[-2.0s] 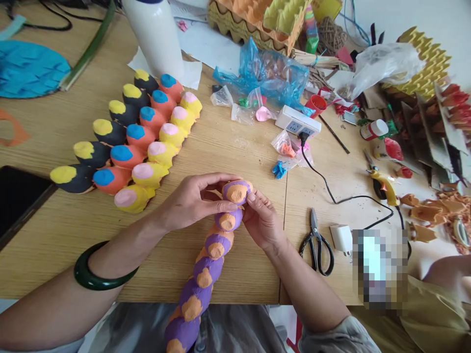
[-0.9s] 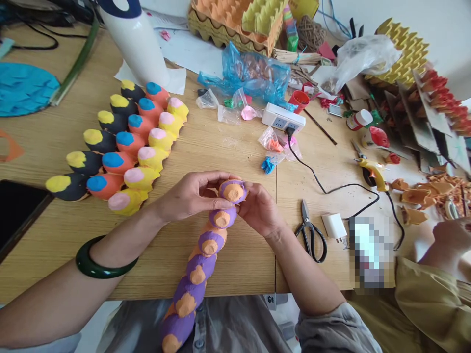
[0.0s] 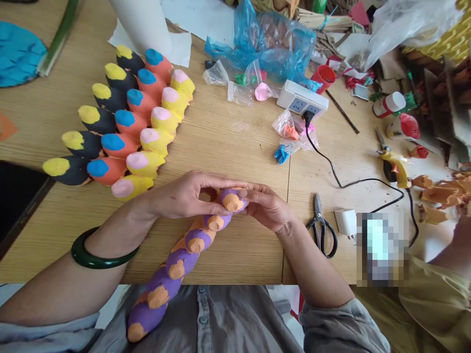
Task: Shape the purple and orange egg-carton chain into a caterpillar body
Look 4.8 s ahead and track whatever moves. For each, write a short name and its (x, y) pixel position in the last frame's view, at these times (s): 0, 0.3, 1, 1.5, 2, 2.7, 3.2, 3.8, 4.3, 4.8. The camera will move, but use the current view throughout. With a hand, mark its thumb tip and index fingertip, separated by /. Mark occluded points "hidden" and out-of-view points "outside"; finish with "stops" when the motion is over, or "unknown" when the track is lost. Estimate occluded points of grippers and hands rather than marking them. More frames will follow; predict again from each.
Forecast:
purple and orange egg-carton chain: (188, 251) (191, 254) (192, 253) (193, 257) (190, 254) (184, 258) (192, 257) (199, 252) (198, 255) (199, 257)
left hand: (234, 212)/(252, 192) (238, 213)/(252, 192) (239, 210)/(256, 171) (238, 213)/(251, 161) (235, 208)/(252, 157) (231, 192)/(244, 175) (230, 192)/(246, 166) (226, 187)/(246, 165) (231, 193)/(245, 170) (232, 189)/(245, 168)
right hand: (237, 192)/(234, 197) (241, 176)/(233, 190) (240, 180)/(233, 189) (236, 192)/(242, 197) (248, 175)/(241, 191) (231, 191)/(233, 201) (240, 184)/(239, 195) (247, 178)/(243, 182) stops

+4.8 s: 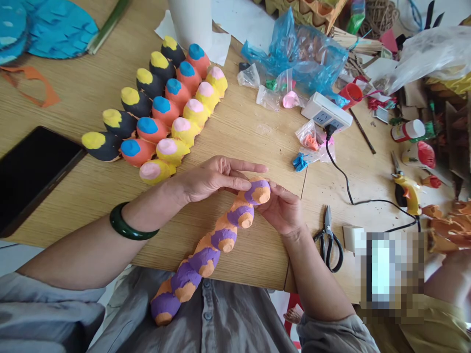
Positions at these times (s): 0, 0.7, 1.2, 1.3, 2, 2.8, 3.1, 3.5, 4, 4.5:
purple and orange egg-carton chain: (214, 250) (215, 249) (211, 247) (212, 246) (209, 247) (207, 246) (207, 245) (208, 246) (207, 246) (203, 245)
left hand: (255, 189)/(269, 170) (256, 194)/(270, 173) (261, 170)/(257, 184) (263, 173)/(251, 189) (270, 176)/(241, 194) (273, 184)/(242, 197) (266, 172)/(239, 194) (267, 184)/(243, 194) (268, 178)/(241, 191) (265, 174)/(246, 189)
right hand: (266, 181)/(260, 183) (265, 179)/(258, 182) (268, 183)/(262, 191) (267, 183)/(262, 193) (265, 185)/(260, 198) (257, 183)/(256, 200) (260, 182)/(257, 199) (266, 174)/(262, 198) (263, 180)/(261, 197) (258, 189)/(251, 191)

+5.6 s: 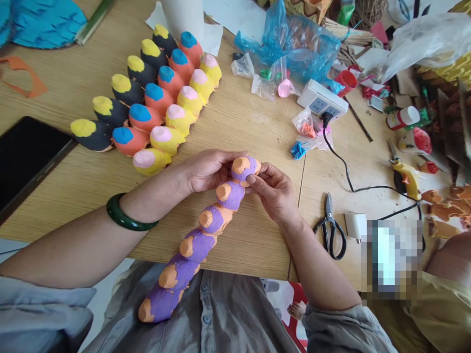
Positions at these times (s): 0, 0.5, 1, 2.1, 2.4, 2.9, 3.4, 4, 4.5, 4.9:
purple and orange egg-carton chain: (205, 233) (207, 233) (209, 231) (211, 231) (211, 231) (210, 232) (211, 233) (208, 232) (229, 227) (228, 229)
left hand: (261, 160)/(245, 168) (256, 158)/(249, 166) (259, 153)/(247, 161) (254, 152)/(248, 160) (255, 152)/(247, 161) (255, 152)/(249, 161) (257, 153)/(250, 164) (258, 154)/(249, 168) (262, 172)/(264, 159) (264, 168)/(259, 161)
right hand: (247, 175)/(249, 178) (247, 175)/(250, 176) (247, 172)/(250, 173) (252, 168)/(251, 175) (250, 168)/(249, 173) (254, 167)/(251, 174) (258, 164)/(256, 179) (259, 166)/(254, 179) (266, 157)/(264, 166) (264, 160)/(261, 165)

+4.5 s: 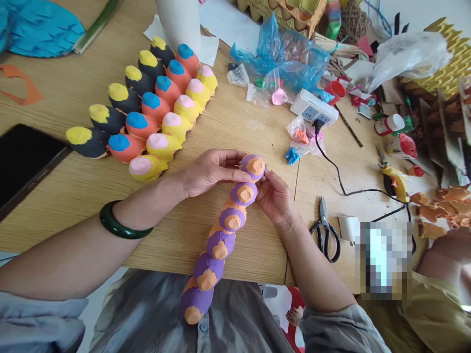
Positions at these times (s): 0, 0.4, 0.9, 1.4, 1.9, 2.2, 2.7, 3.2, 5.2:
purple and orange egg-carton chain: (225, 232) (224, 234) (214, 221) (204, 214) (198, 216) (205, 215) (212, 217) (217, 226) (219, 247)
left hand: (257, 178)/(258, 165) (259, 174)/(254, 167) (255, 163)/(259, 155) (250, 167)/(257, 164) (257, 176)/(252, 173) (253, 173)/(261, 167) (254, 162)/(256, 156) (256, 167)/(262, 162) (257, 165)/(248, 189)
right hand: (261, 163)/(259, 171) (259, 165)/(256, 170) (256, 170)/(254, 175) (255, 173)/(252, 176) (255, 173)/(247, 180) (259, 166)/(254, 181) (253, 171)/(250, 168) (262, 181)/(257, 175) (258, 177)/(258, 195)

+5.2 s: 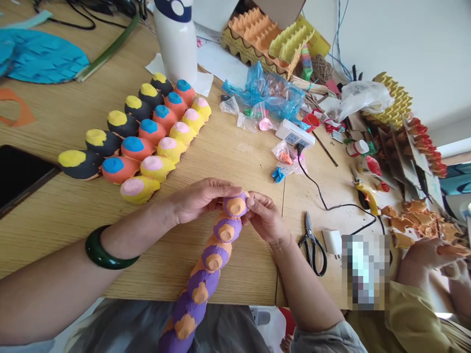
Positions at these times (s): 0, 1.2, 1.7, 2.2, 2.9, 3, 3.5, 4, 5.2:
purple and orange egg-carton chain: (210, 268) (209, 272) (207, 274) (208, 271) (210, 258) (214, 258) (212, 251) (218, 254) (227, 223)
left hand: (246, 187)/(238, 208) (250, 186)/(245, 209) (251, 189)/(246, 208) (250, 187)/(243, 209) (249, 185)/(247, 195) (249, 181)/(250, 195) (245, 178)/(251, 194) (249, 187)/(246, 185) (238, 169)/(229, 175)
right hand: (247, 197)/(248, 213) (248, 191)/(249, 206) (251, 187)/(245, 207) (250, 189)/(245, 207) (253, 179)/(248, 195) (254, 181)/(252, 194) (258, 191)/(253, 197) (252, 191)/(252, 197) (240, 186)/(235, 184)

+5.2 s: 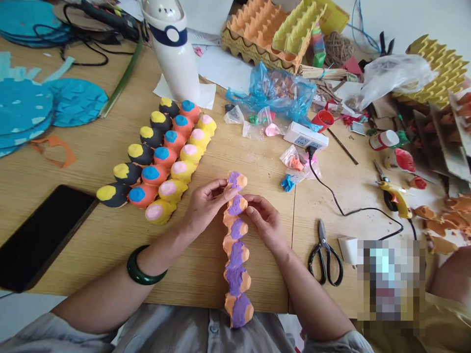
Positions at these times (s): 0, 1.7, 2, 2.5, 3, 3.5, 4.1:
left hand: (243, 189)/(236, 193) (234, 182)/(225, 203) (235, 186)/(227, 203) (238, 191)/(232, 204) (234, 190)/(231, 202) (237, 192)/(235, 202) (234, 179)/(233, 197)
right hand: (246, 206)/(242, 200) (241, 212)/(243, 202) (242, 212)/(244, 202) (243, 213)/(245, 202) (243, 212)/(244, 202) (243, 215)/(245, 203) (240, 217)/(246, 204)

